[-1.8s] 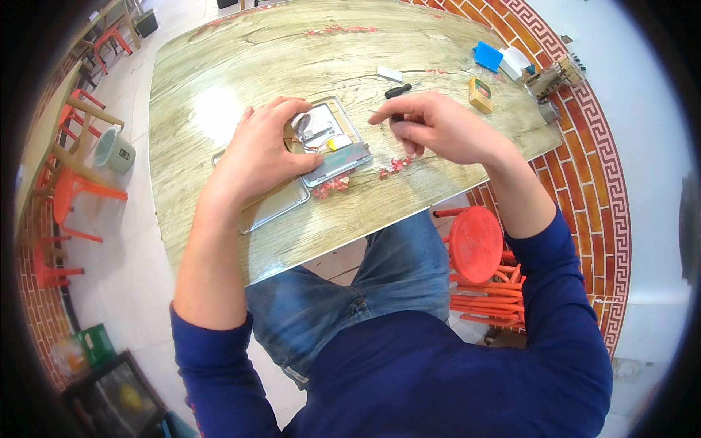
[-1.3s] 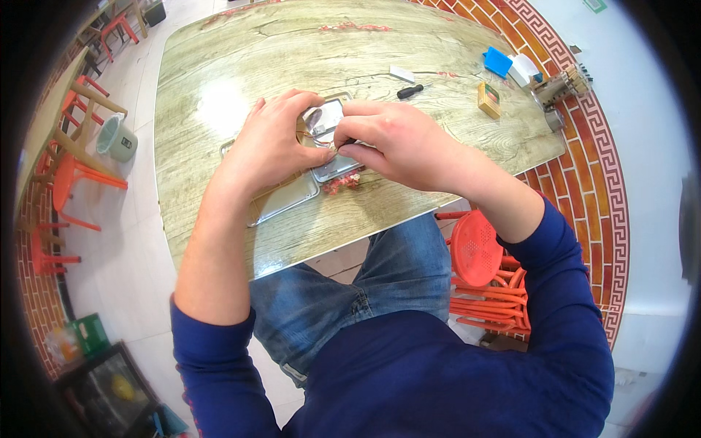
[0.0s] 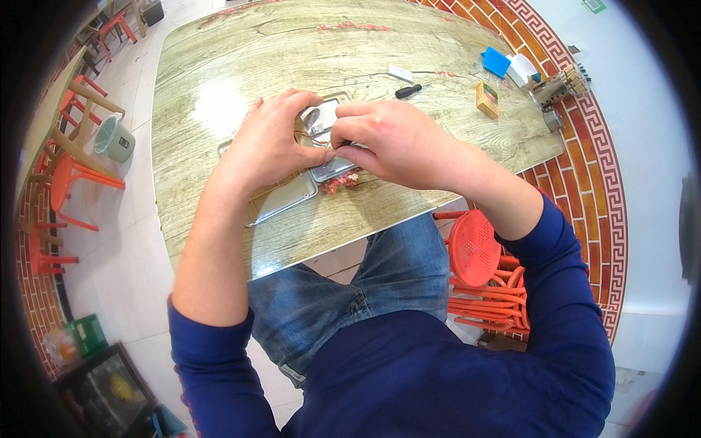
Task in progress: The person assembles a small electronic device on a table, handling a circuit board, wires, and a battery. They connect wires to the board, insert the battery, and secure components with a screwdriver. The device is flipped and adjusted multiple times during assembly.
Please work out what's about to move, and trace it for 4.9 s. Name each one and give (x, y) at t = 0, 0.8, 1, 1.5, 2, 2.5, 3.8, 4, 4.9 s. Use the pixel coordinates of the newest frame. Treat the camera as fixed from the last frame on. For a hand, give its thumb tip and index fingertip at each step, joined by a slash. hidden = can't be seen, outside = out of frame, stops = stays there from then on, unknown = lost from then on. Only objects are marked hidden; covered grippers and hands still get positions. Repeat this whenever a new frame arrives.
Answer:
left hand: (327, 153)/(316, 102) (325, 153)/(317, 102) (321, 157)/(316, 99) (322, 152)/(315, 94) (325, 152)/(316, 96) (329, 152)/(318, 95) (325, 143)/(317, 97) (316, 124)/(313, 96) (305, 123)/(309, 94)
right hand: (341, 154)/(348, 146) (339, 157)/(345, 147) (325, 160)/(342, 149) (336, 161)/(338, 152) (354, 151)/(353, 140) (352, 156)/(350, 146) (371, 117)/(348, 107) (351, 133)/(335, 121) (376, 118)/(381, 110)

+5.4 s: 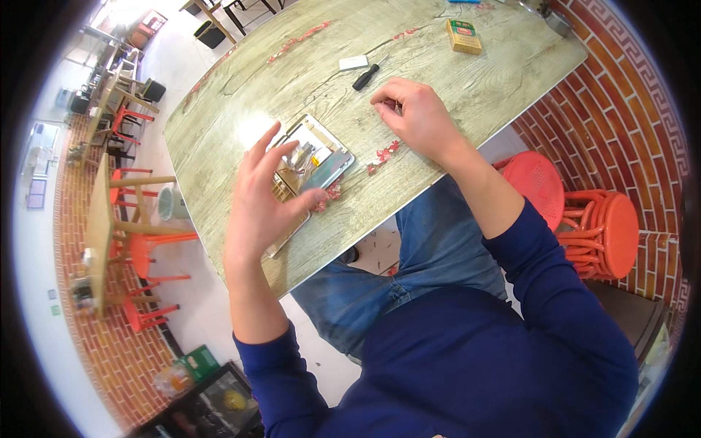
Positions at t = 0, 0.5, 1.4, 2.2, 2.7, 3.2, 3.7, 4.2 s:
silver digital scale body: (313, 157) (313, 157) (309, 154) (303, 153) (291, 162) (287, 161) (293, 158) (291, 163)
green circuit board with wires: (325, 173) (325, 173) (322, 174) (320, 169) (295, 182) (296, 181) (307, 177) (304, 182)
left hand: (320, 190)/(294, 145) (318, 190)/(285, 125) (319, 188)/(290, 133) (316, 187)/(309, 189) (293, 198)/(291, 199) (294, 198)/(289, 199) (301, 196)/(297, 195) (300, 199)/(293, 198)
right hand: (377, 105)/(377, 103) (377, 153)/(374, 149) (334, 161)/(342, 155) (313, 147)/(322, 156) (334, 152)/(339, 153) (315, 151)/(315, 150) (296, 153)/(303, 151) (300, 160)/(301, 164)

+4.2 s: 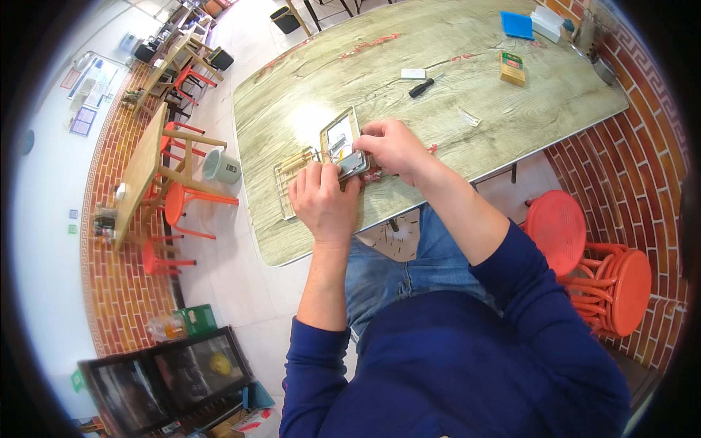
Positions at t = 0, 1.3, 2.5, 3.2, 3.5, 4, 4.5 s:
silver digital scale body: (344, 145) (292, 161) stops
left hand: (344, 177)/(339, 174) (283, 177)/(282, 178) (291, 179)/(288, 176) stops
right hand: (352, 143)/(352, 148) (314, 146)/(311, 140) (315, 145)/(303, 133) stops

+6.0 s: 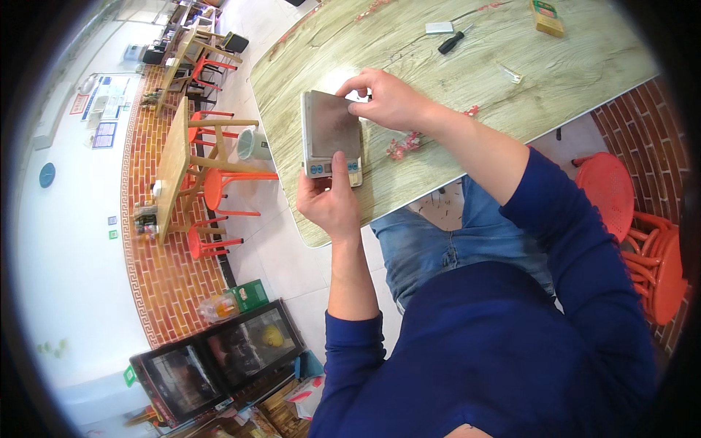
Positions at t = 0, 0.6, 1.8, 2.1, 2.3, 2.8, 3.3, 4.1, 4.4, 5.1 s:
silver digital scale body: (332, 132) (385, 122) (390, 121) stops
green circuit board with wires: hidden (401, 137) (407, 145) (401, 138) (394, 129) (383, 134) (387, 133) (390, 129) stops
small three-button pad: hidden hidden hidden hidden (426, 133) (426, 133) (429, 136) (442, 133) (458, 131) hidden
left hand: (339, 153)/(332, 158) (396, 153)/(383, 151) (375, 146)/(369, 105) (375, 161)/(373, 120) (371, 152)/(364, 135) (361, 146)/(349, 140) (359, 148)/(346, 141) (361, 146)/(349, 140) (364, 144)/(348, 139) (367, 139)/(353, 135)
right hand: (354, 109)/(341, 102) (374, 95)/(368, 88) (437, 135)/(423, 119) (431, 127)/(423, 118) (421, 118)/(420, 114) (452, 127)/(446, 118) (430, 143)/(422, 131) (444, 132)/(441, 126) (458, 121)/(456, 116) (400, 170)/(396, 155)

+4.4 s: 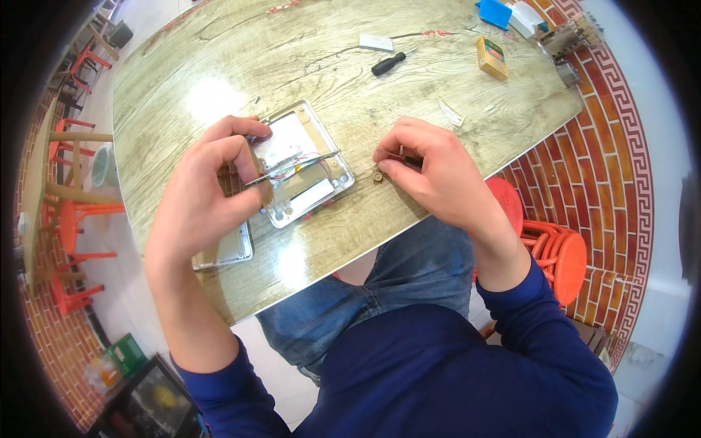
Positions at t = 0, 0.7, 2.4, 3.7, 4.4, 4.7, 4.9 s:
green circuit board with wires: (294, 168) (295, 163) (297, 172) (276, 184) (287, 173) stops
small three-button pad: (283, 212) (285, 213) (401, 126) stops
right hand: (382, 163)/(379, 157) (301, 226)/(296, 206) (411, 124)/(413, 119) (392, 186)/(381, 161) (392, 179)/(389, 163) (394, 178)/(386, 162) (394, 178)/(378, 161)

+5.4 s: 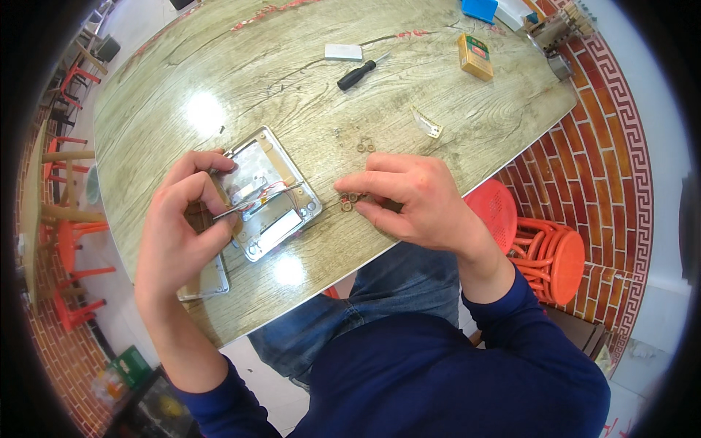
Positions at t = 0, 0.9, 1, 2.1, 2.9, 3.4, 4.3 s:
small three-button pad: (348, 201) (347, 201) (347, 200) (356, 176) (354, 186) (354, 193) (367, 181)
right hand: (361, 202)/(341, 187) (358, 203)/(353, 190) (358, 198)/(353, 187) (363, 164)/(359, 166) (371, 172)/(368, 167) (361, 191)/(363, 184) (378, 160)/(379, 140)

